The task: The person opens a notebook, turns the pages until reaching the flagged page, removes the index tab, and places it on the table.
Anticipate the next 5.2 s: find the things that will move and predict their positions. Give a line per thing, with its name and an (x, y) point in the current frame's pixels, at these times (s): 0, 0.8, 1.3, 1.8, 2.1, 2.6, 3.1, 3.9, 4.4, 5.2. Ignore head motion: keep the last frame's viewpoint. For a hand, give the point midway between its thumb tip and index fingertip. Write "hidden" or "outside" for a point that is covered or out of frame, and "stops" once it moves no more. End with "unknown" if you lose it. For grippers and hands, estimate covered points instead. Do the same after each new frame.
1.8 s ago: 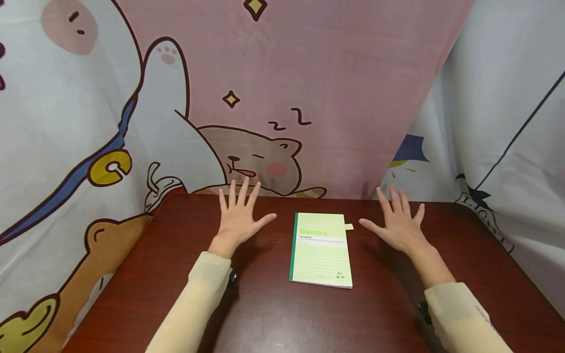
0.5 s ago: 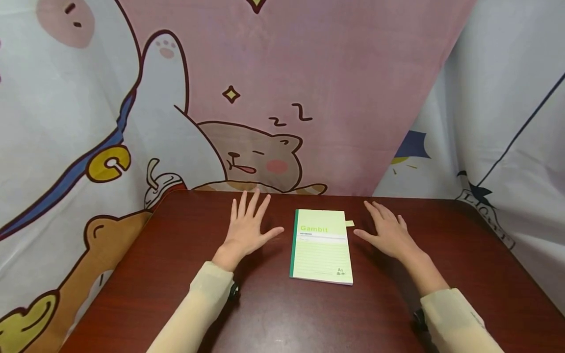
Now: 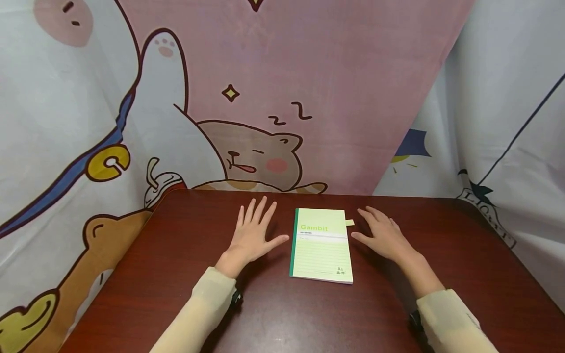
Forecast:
left hand: (287, 220) (295, 234) (298, 238) (302, 241) (302, 242) (301, 244) (303, 244) (304, 244) (305, 246) (303, 233)
right hand: (363, 222) (357, 227) (355, 229) (353, 229) (352, 229) (351, 232) (350, 231) (352, 227) (348, 221) (337, 210)

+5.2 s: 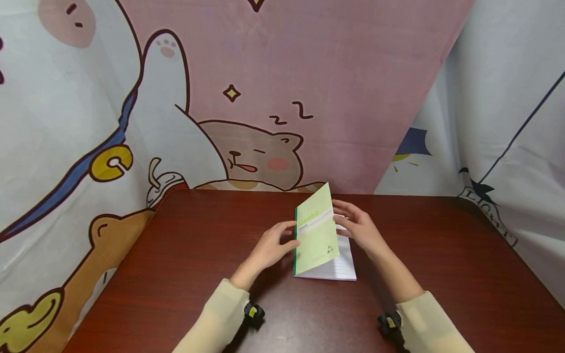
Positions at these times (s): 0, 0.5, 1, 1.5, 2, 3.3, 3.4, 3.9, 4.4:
light green notebook: (321, 238) (318, 240) (317, 241) (315, 242) (310, 241) (297, 240) stops
left hand: (304, 232) (310, 218) (312, 214) (305, 213) (293, 213) (252, 229) (251, 232) (249, 240) (249, 243)
right hand: (338, 209) (329, 206) (316, 207) (309, 212) (319, 213) (349, 218) (350, 218) (353, 221) (353, 223)

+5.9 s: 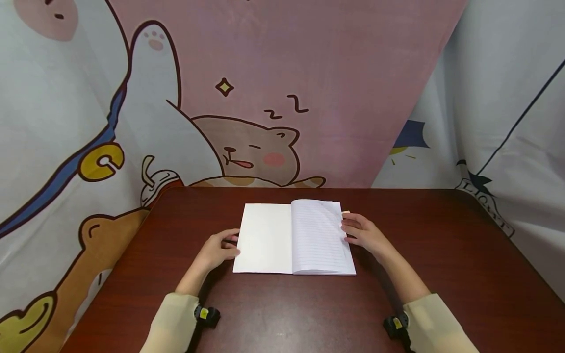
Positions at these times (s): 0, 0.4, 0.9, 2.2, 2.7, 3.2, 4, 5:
right hand: (348, 222) (349, 219) (349, 219) (342, 216) (337, 214) (334, 212) (326, 210) (315, 214)

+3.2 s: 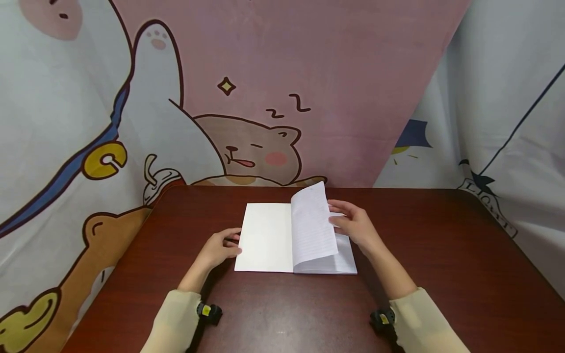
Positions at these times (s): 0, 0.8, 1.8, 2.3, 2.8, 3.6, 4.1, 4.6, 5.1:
right hand: (335, 211) (327, 209) (317, 214) (312, 216) (306, 217) (298, 217) (290, 221) (282, 222) (278, 223)

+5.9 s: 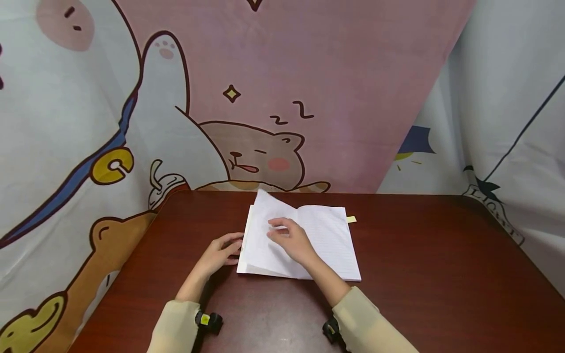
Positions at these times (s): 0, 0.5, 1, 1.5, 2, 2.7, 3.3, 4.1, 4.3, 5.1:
left hand: (248, 239) (249, 241) (249, 243) (249, 244) (249, 245) (248, 253) (249, 257) stops
right hand: (274, 229) (275, 230) (289, 222) (307, 211) (329, 204) (353, 205) (363, 212) (360, 220) stops

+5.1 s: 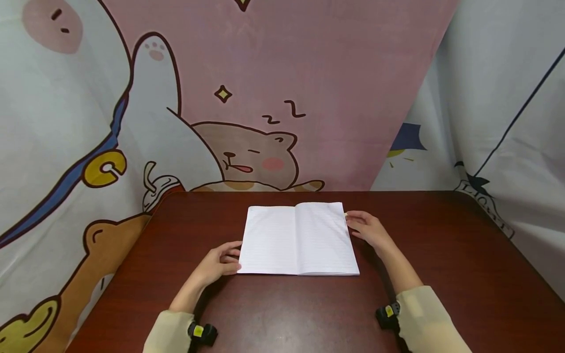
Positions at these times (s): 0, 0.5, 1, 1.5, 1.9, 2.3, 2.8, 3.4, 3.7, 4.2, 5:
right hand: (353, 217) (353, 217) (351, 224) (351, 223) (352, 221) (351, 220) (352, 219) (350, 216) (349, 215) (345, 212) (335, 213)

